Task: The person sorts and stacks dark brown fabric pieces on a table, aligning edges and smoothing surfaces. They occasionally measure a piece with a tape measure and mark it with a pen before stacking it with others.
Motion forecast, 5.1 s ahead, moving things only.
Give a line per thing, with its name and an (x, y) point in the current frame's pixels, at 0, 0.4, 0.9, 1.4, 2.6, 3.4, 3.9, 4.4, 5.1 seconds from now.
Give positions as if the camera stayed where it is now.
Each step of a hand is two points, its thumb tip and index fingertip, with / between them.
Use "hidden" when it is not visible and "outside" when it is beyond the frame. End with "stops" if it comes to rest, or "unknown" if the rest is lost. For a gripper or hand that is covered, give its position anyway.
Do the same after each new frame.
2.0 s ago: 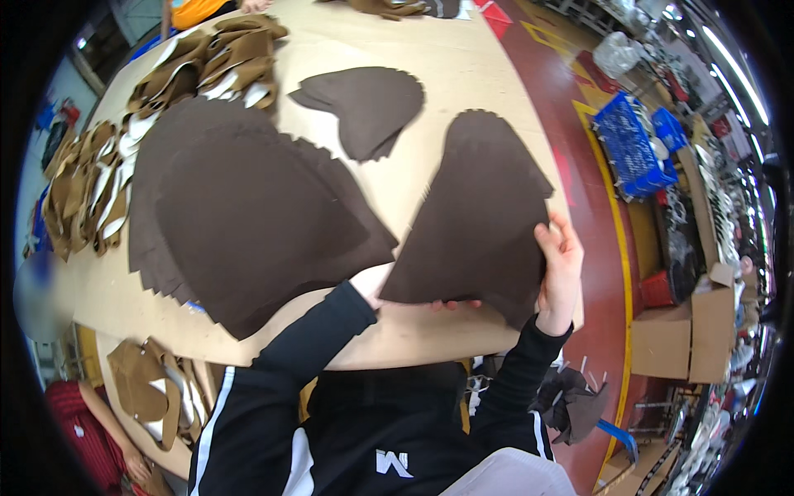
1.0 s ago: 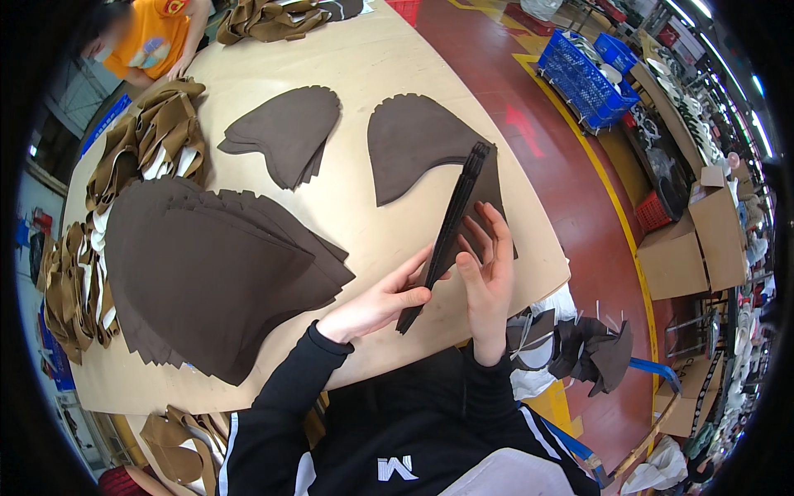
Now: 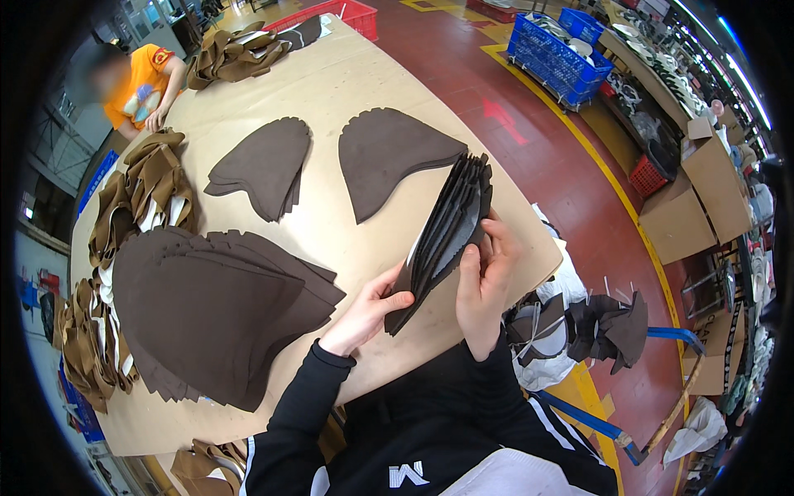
dark brown fabric stack with grey patch: (444, 236) (438, 230) (440, 228) (439, 231) (503, 255) (500, 267) stops
dark brown fabric stack with grey patch: (388, 151) (388, 151) (388, 151) (388, 151) (388, 151) (402, 143) (416, 222) stops
left hand: (414, 293)/(422, 263) (407, 293)/(420, 265) (405, 293)/(420, 266) (409, 289)/(414, 258) (379, 185)/(348, 172) (391, 205)/(370, 164) (375, 273)/(383, 234) (378, 272)/(383, 235) (375, 279)/(385, 236)
right hand: (466, 249)/(483, 217) (447, 247)/(482, 206) (447, 239)/(497, 197) (468, 243)/(457, 225) (533, 279)/(573, 237) (541, 246)/(560, 214) (433, 233)/(450, 203) (440, 239)/(458, 218) (442, 241)/(440, 227)

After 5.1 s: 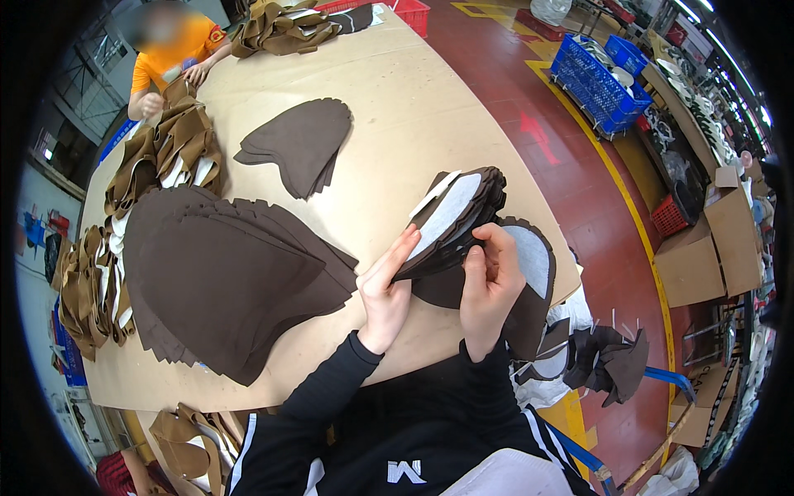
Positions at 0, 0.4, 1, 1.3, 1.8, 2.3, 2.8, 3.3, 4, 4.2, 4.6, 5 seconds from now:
dark brown fabric stack with grey patch: (528, 280) (528, 280) (528, 280) (528, 280) (528, 280) (528, 280) (528, 280) (528, 280) (650, 247) (451, 248) (441, 257) (434, 259)
dark brown fabric stack with grey patch: (454, 221) (458, 222) (438, 269) (449, 269) (408, 285) (383, 194) (449, 238) (474, 276) (437, 261) hidden hidden hidden
white paper tag: (434, 193) (436, 195) (452, 214) (479, 207) (596, 192) (506, 168) (514, 172) stops
left hand: (397, 273)/(416, 231) (397, 276)/(419, 232) (444, 300)/(463, 299) (448, 306)/(466, 304) (355, 254)/(343, 222) (353, 225)/(346, 206) (380, 252)/(391, 226) (448, 265)/(451, 236) (366, 237)/(395, 242) (345, 239)/(378, 245) (397, 288)/(384, 246) (396, 321)/(369, 233)
right hand: (474, 246)/(474, 231) (472, 241)/(479, 237) (518, 240)/(535, 207) (489, 215)/(490, 212) (612, 194)/(598, 189) (507, 179)/(535, 153) (560, 241)/(566, 221) (532, 316)/(511, 321) (670, 328)/(660, 286) (524, 264)/(519, 253) (484, 277)/(515, 228) (471, 304)/(505, 253)

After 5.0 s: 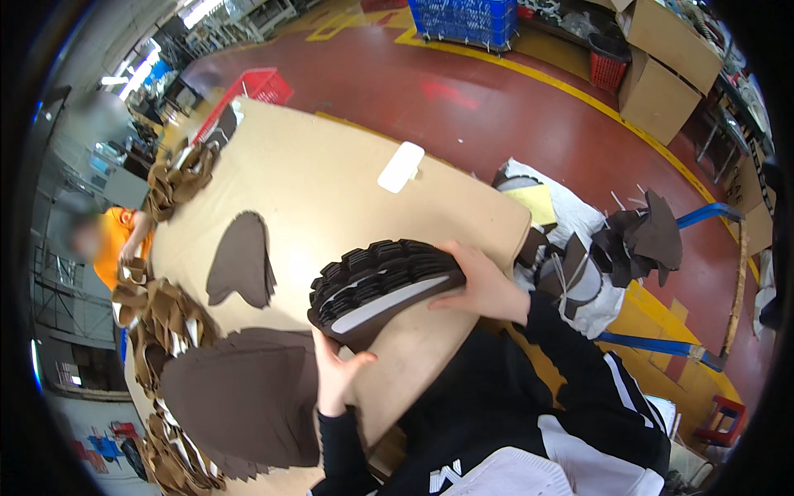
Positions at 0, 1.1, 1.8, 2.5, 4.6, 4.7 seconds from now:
dark brown fabric stack with grey patch: (385, 288) (390, 285) (441, 269) (429, 252) (464, 239) (463, 240)
left hand: (377, 360)/(321, 304) (393, 348)/(313, 295) (412, 298)/(388, 269) (389, 316)/(397, 296) (414, 306)/(410, 276) (412, 306)/(408, 275)
right hand: (431, 308)/(430, 245) (422, 300)/(434, 212) (417, 249)/(387, 211) (291, 415)/(241, 399) (288, 427)/(243, 414) (306, 435)/(262, 427)

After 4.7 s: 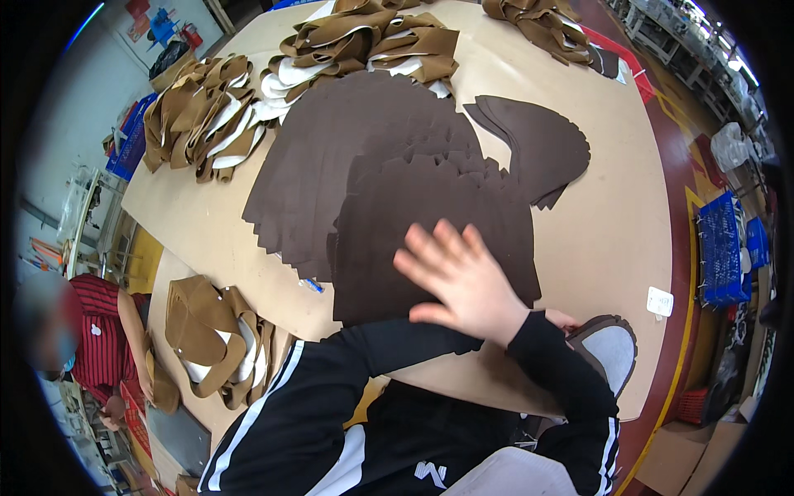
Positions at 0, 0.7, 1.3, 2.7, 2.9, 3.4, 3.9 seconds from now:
dark brown fabric stack with grey patch: (602, 360) (577, 358) (572, 349) (598, 358) (603, 358) (576, 345) (575, 338)
left hand: (564, 351)/(577, 330) (549, 309)/(554, 298) (550, 316)/(548, 281) (553, 355)/(564, 328) (555, 349)/(559, 315) (530, 328)/(523, 311) (357, 366)/(351, 377)
right hand: (416, 315)/(401, 254) (617, 400)/(635, 385) (505, 405)/(501, 397) (594, 392)/(611, 380) (597, 391)/(617, 380) (619, 404)/(638, 400) (587, 420)/(603, 421)

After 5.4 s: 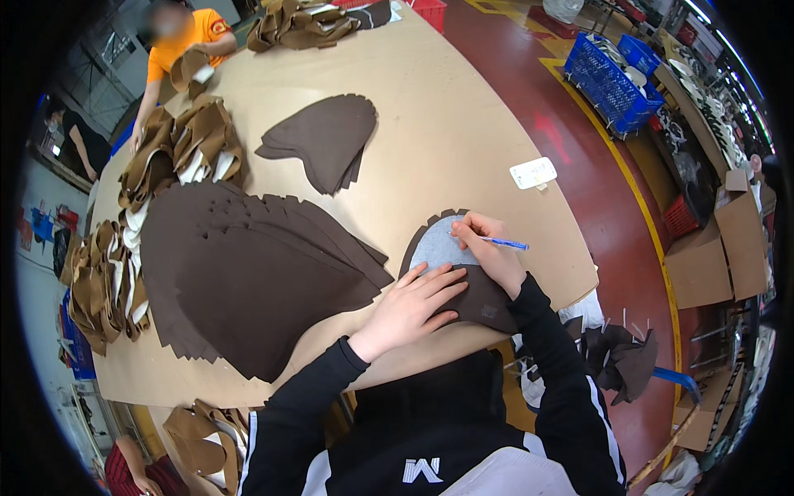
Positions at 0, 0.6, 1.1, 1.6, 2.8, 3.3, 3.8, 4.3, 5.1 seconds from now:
blue ballpoint pen: (496, 241) (511, 240) (506, 233) (511, 235) (520, 229) stops
thin white fabric strip: hidden hidden hidden hidden hidden hidden outside outside (345, 431)
left hand: (455, 316)/(465, 284) (455, 319)/(464, 287) (455, 318)/(464, 286) (454, 318)/(464, 286) (411, 272)/(417, 260) (352, 234)/(357, 218) (349, 225)/(357, 214) (349, 233)/(357, 225) (439, 350)/(455, 318)
right hand: (455, 224)/(455, 238) (463, 224)/(462, 239) (463, 221)/(464, 240) (471, 210)/(468, 229) (534, 229)/(534, 198) (589, 463)/(597, 459) outside outside (369, 402)/(359, 388)

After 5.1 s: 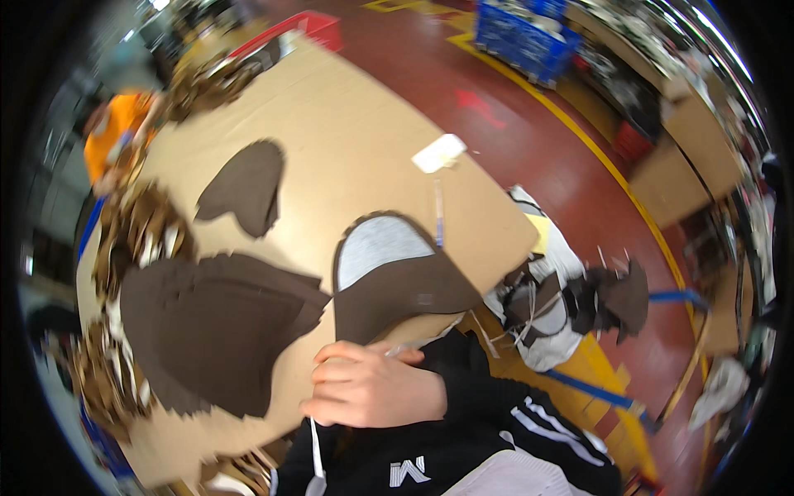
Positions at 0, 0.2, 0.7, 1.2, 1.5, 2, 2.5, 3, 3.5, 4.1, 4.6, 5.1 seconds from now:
dark brown fabric stack with grey patch: (395, 273) (395, 273) (395, 273) (395, 273) (395, 273) (404, 322) (420, 346) (404, 273) (404, 302) (409, 280) stops
thin white fabric strip: (315, 440) (321, 448) (332, 406) (396, 321) (393, 275) (401, 319) (416, 344) (332, 375) (315, 298) (307, 295) (405, 271) (342, 284)
left hand: (393, 350)/(395, 317) (422, 371)/(435, 340) (375, 390)/(378, 379) (337, 355)/(346, 333) (337, 298)/(335, 284) (343, 329)/(342, 320) (361, 355)/(364, 346) (308, 311)/(309, 295) (341, 331)/(346, 323) (327, 314)/(323, 303) (360, 302)/(360, 277) (308, 289)/(323, 280)
right hand: (330, 411)/(315, 400) (337, 429)/(325, 422) (353, 390)/(336, 357) (467, 290)/(462, 293) (463, 252)/(464, 255) (471, 299)/(462, 296) (481, 327)/(467, 323) (492, 243)/(468, 238) (482, 267)/(476, 259) (486, 229)/(502, 233) (333, 297)/(343, 291) (327, 315)/(335, 306)

